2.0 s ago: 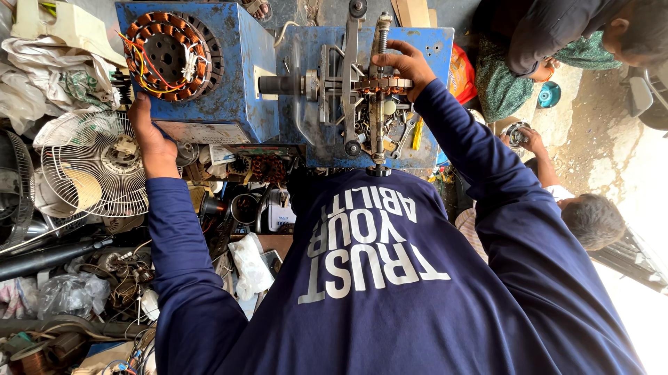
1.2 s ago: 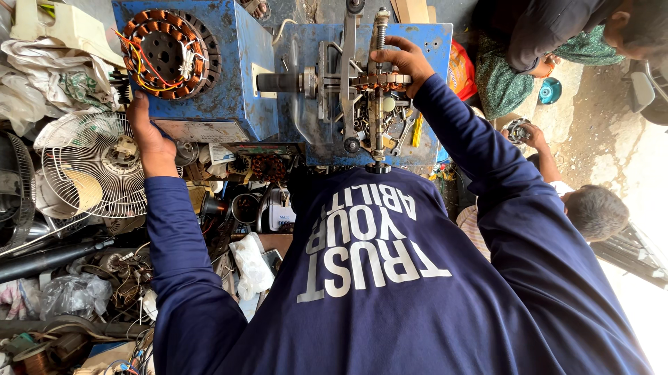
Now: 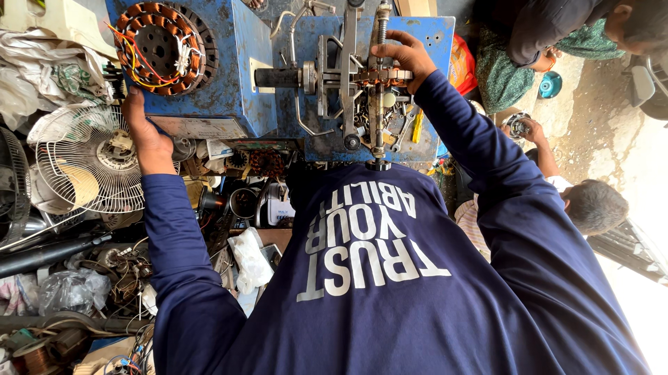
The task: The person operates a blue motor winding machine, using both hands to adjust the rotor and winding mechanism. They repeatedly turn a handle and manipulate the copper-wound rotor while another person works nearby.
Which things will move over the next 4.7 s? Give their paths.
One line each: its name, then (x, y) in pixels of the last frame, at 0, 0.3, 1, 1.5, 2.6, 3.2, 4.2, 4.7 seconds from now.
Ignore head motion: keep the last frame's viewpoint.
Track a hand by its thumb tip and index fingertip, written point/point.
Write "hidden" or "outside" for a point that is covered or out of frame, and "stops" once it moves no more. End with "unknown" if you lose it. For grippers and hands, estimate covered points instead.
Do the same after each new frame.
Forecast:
partly wound copper motor core: (384, 77) (383, 77) (391, 77) (406, 102) (411, 94) (407, 99) (419, 90) (382, 85)
left hand: (137, 95)/(138, 79) (134, 95)/(144, 80) (350, 103)/(350, 88) (401, 72)/(410, 58) (390, 76)/(389, 79) (392, 69)/(385, 69) unknown
right hand: (376, 53)/(381, 33) (388, 45)/(390, 36) (374, 90)/(402, 65) (422, 110)/(438, 84) (408, 109)/(406, 112) (412, 116)/(413, 117) (419, 87)/(426, 88) (404, 81)/(393, 75)

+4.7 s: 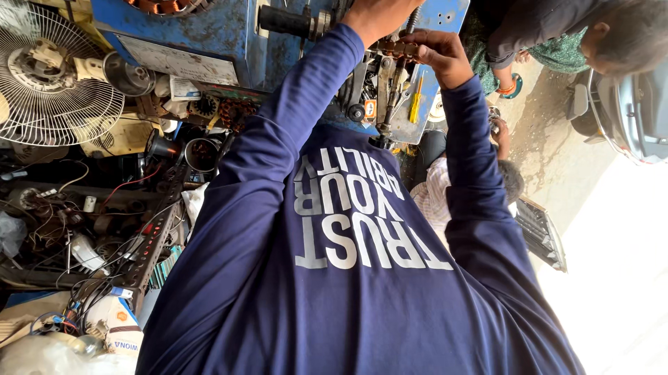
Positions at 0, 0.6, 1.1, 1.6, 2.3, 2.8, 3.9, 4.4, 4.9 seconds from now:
right hand: (426, 49)/(413, 41) (415, 50)/(398, 39) (428, 7)/(417, 25) (398, 30)/(400, 10) (396, 34)/(406, 1) stops

